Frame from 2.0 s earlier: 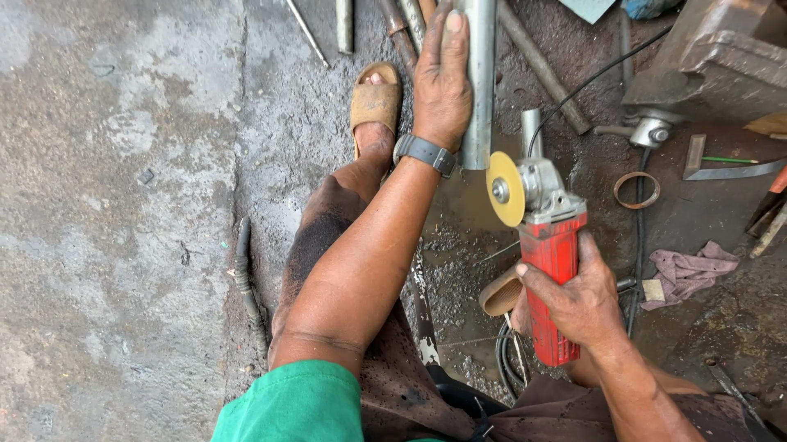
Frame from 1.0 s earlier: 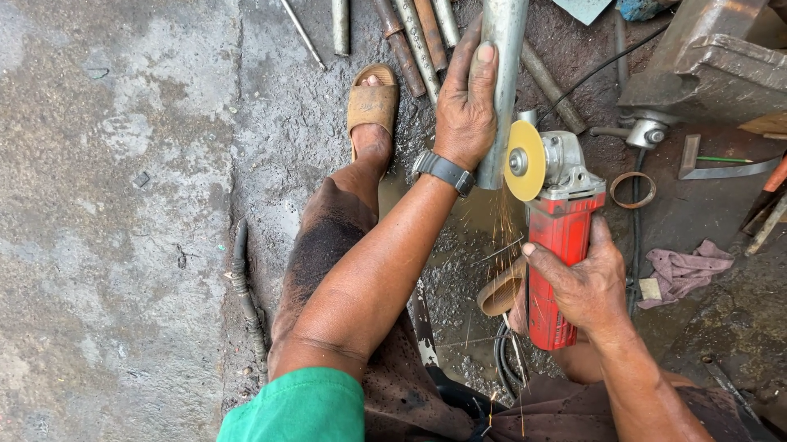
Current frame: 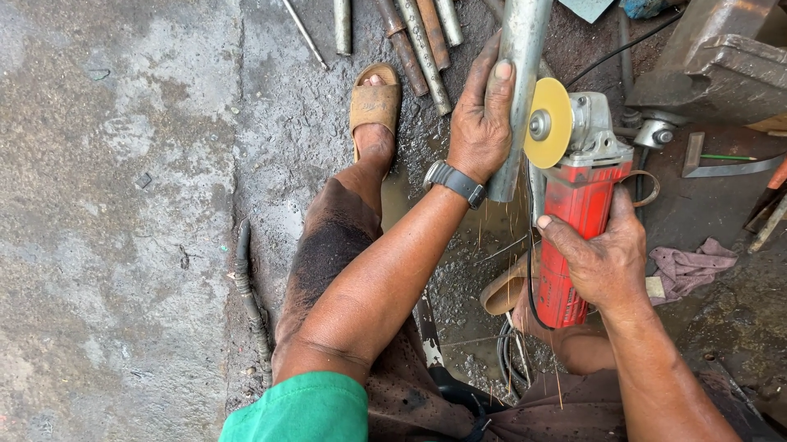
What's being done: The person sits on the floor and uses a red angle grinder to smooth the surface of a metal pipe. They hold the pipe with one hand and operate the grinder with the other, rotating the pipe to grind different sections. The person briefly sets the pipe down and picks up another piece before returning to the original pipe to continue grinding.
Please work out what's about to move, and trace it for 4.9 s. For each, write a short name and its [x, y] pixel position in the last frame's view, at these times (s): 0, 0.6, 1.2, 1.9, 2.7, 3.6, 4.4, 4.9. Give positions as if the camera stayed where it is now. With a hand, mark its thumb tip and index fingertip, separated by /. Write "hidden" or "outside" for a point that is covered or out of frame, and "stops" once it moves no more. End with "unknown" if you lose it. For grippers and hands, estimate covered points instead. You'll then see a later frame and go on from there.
red angle grinder: [575, 199] [547, 249] [576, 254] [568, 248] [561, 230] [574, 209] [572, 205] [571, 202]
slit galvanized metal pipe: [518, 88] [485, 70] [424, 62] [427, 62] [505, 71] [519, 83] stops
left hand: [503, 70]/[502, 35] [466, 38]/[461, 9] [401, 49]/[413, 46] [405, 50]/[418, 43] [488, 47]/[484, 6] [506, 67]/[501, 23] [503, 67]/[497, 23] [500, 68]/[494, 24]
right hand: [548, 219]/[579, 182] [521, 268]/[543, 250] [551, 276]/[577, 243] [544, 270]/[571, 246] [538, 251]/[553, 229] [547, 229]/[575, 197] [545, 225]/[572, 193] [543, 223]/[574, 197]

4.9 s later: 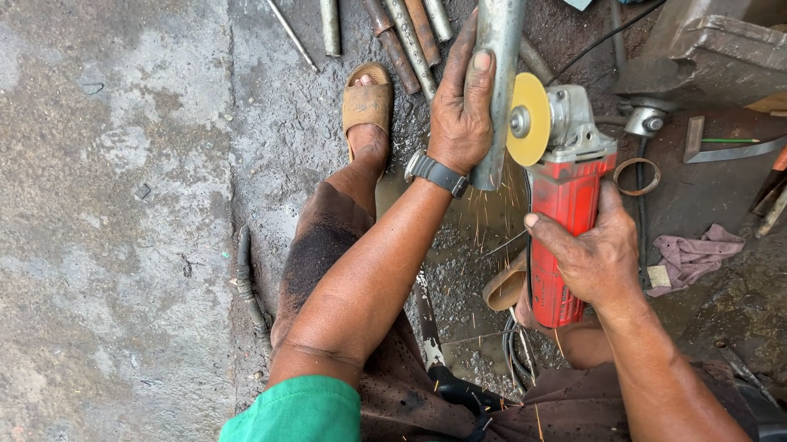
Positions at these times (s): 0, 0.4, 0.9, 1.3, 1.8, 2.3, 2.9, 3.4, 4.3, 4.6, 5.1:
red angle grinder: [563, 195] [564, 197] [556, 219] [554, 230] [563, 221] [568, 197] [564, 198] [545, 248] [561, 247] [560, 243] [560, 240]
slit galvanized metal pipe: [498, 76] [498, 75] [494, 71] [495, 68] [501, 73] [504, 79] [498, 76] [478, 60] [423, 66] stops
left hand: [484, 61]/[475, 17] [483, 57]/[474, 16] [475, 45]/[466, 8] [476, 43]/[469, 10] [482, 50]/[474, 10] [488, 62]/[481, 17] [480, 56]/[474, 14] [452, 29]/outside [402, 56]/[411, 54] stops
right hand: [535, 218]/[566, 189] [536, 221]/[566, 180] [531, 241]/[558, 212] [530, 251]/[563, 239] [537, 244]/[565, 220] [540, 219]/[573, 181] [536, 222]/[567, 183] [521, 269]/[542, 244] [537, 270]/[564, 241] [536, 267]/[562, 238] [534, 263]/[564, 236]

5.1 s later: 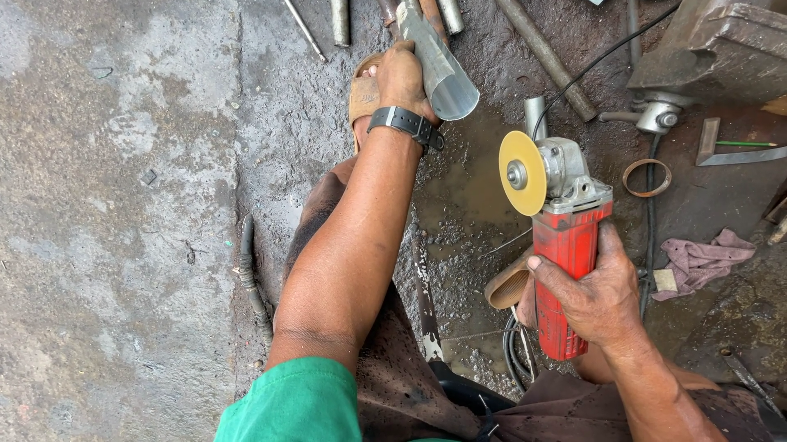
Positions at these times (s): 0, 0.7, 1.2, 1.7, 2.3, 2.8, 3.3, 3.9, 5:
red angle grinder: [564, 239] [562, 228] [559, 230] [564, 230] [567, 261] [566, 251] [562, 239] [564, 227] [571, 204]
slit galvanized metal pipe: [432, 55] [481, 50] [494, 56] [497, 57] [459, 41] [470, 49] [490, 62] [494, 69] [503, 72]
left hand: [413, 46]/[420, 42] [447, 9]/outside [467, 14]/outside [470, 15]/outside outside outside [465, 10]/outside [476, 19]/outside [485, 33]/[483, 0]
right hand: [538, 262]/[569, 235] [535, 251]/[562, 232] [533, 252]/[562, 237] [535, 252]/[570, 243] [540, 278]/[570, 257] [542, 271]/[571, 253] [536, 262]/[566, 243] [537, 251]/[568, 232] [539, 229]/[572, 190]

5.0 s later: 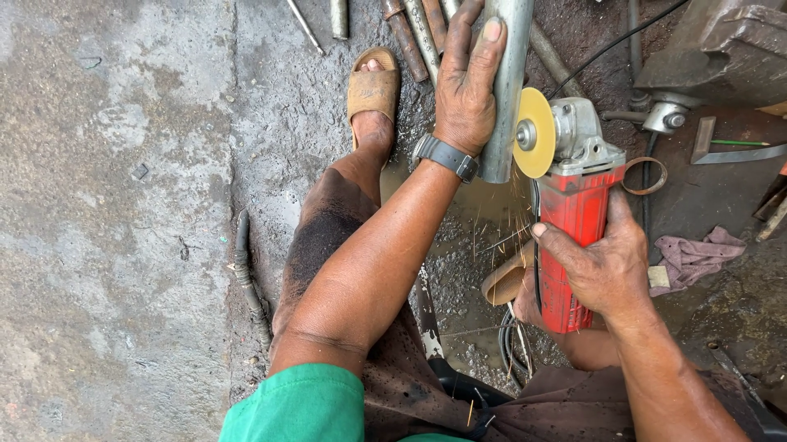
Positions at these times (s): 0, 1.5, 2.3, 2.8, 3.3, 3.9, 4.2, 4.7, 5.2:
red angle grinder: [574, 204] [589, 232] [585, 196] [583, 190] [597, 181] [609, 166] [613, 164] [619, 161] [619, 157]
slit galvanized metal pipe: [509, 70] [469, 17] [497, 64] [524, 81] [529, 96] [532, 108] [535, 112] stops
left hand: [492, 29]/outside [457, 7]/outside [481, 28]/[497, 30] [516, 38]/[524, 34] [524, 52]/[532, 48] [530, 63]/[537, 59] [533, 73]/[544, 83] stops
right hand: [543, 228]/[575, 189] [561, 251]/[589, 231] [549, 218]/[588, 190] [551, 209]/[589, 185] [559, 201]/[599, 177] [566, 188]/[607, 167] [576, 189]/[609, 160] [580, 185]/[616, 155] [580, 184]/[616, 151]

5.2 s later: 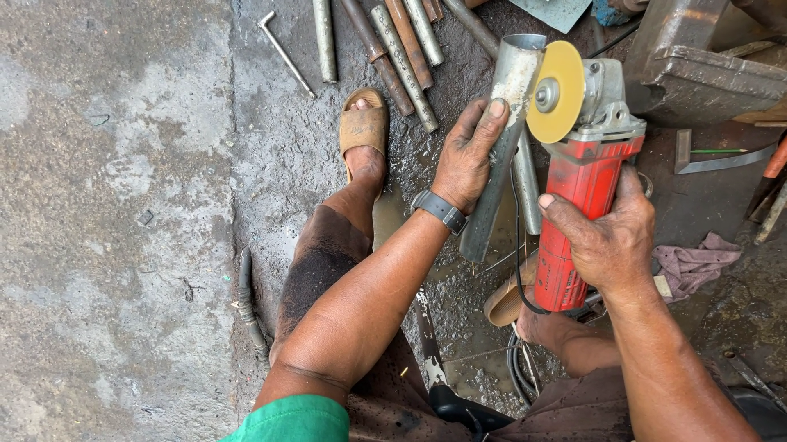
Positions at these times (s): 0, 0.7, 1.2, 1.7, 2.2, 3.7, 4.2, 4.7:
red angle grinder: [584, 173] [586, 171] [572, 183] [582, 171] [588, 166] [616, 222] [607, 217] [602, 212]
slit galvanized metal pipe: [505, 141] [505, 143] [499, 136] [503, 141] [504, 143] [425, 126] [436, 123] [438, 122]
left hand: [497, 107]/[512, 108] [497, 107]/[510, 116] [490, 99]/[506, 99] [494, 104]/[511, 106] [499, 107]/[512, 115] [395, 71]/[413, 72] [396, 81]/[395, 73] [397, 81]/[397, 74]
right hand: [551, 201]/[582, 168] [552, 198]/[585, 163] [543, 208]/[574, 177] [548, 199]/[579, 164] [553, 195]/[585, 166] [577, 252]/[617, 213] [573, 249]/[610, 206] [568, 243]/[603, 203]

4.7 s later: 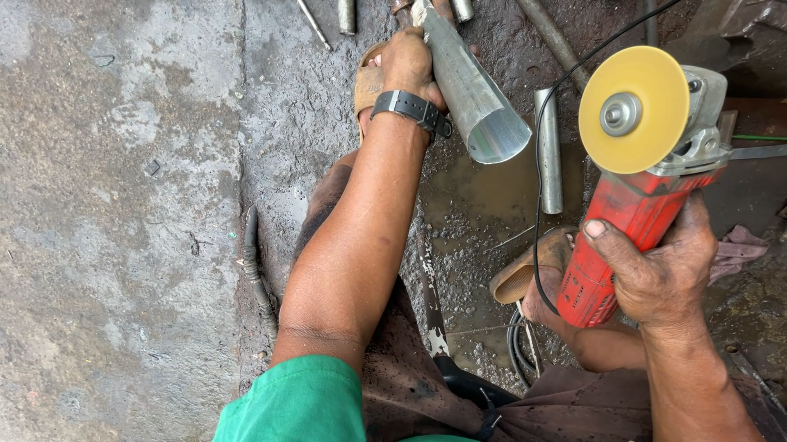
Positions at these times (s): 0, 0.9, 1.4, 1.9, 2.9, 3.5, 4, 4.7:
red angle grinder: [641, 193] [618, 184] [604, 177] [622, 164] [635, 149] [645, 141] [641, 141] [629, 144]
slit galvanized metal pipe: [465, 83] [523, 61] [543, 75] [551, 83] [549, 89] stops
left hand: [424, 34]/[425, 26] [506, 9]/[529, 0] [531, 33]/[556, 43] [541, 44]/[551, 65] [539, 53]/[556, 52] [539, 54]/[557, 53] [538, 53]/[556, 56] [535, 50]/[553, 50]
right hand: [598, 224]/[643, 184] [582, 208]/[613, 175] [570, 202]/[601, 169] [583, 190]/[620, 157] [594, 178]/[636, 142] [599, 171]/[643, 134] [594, 171]/[638, 138] [584, 173]/[626, 144]

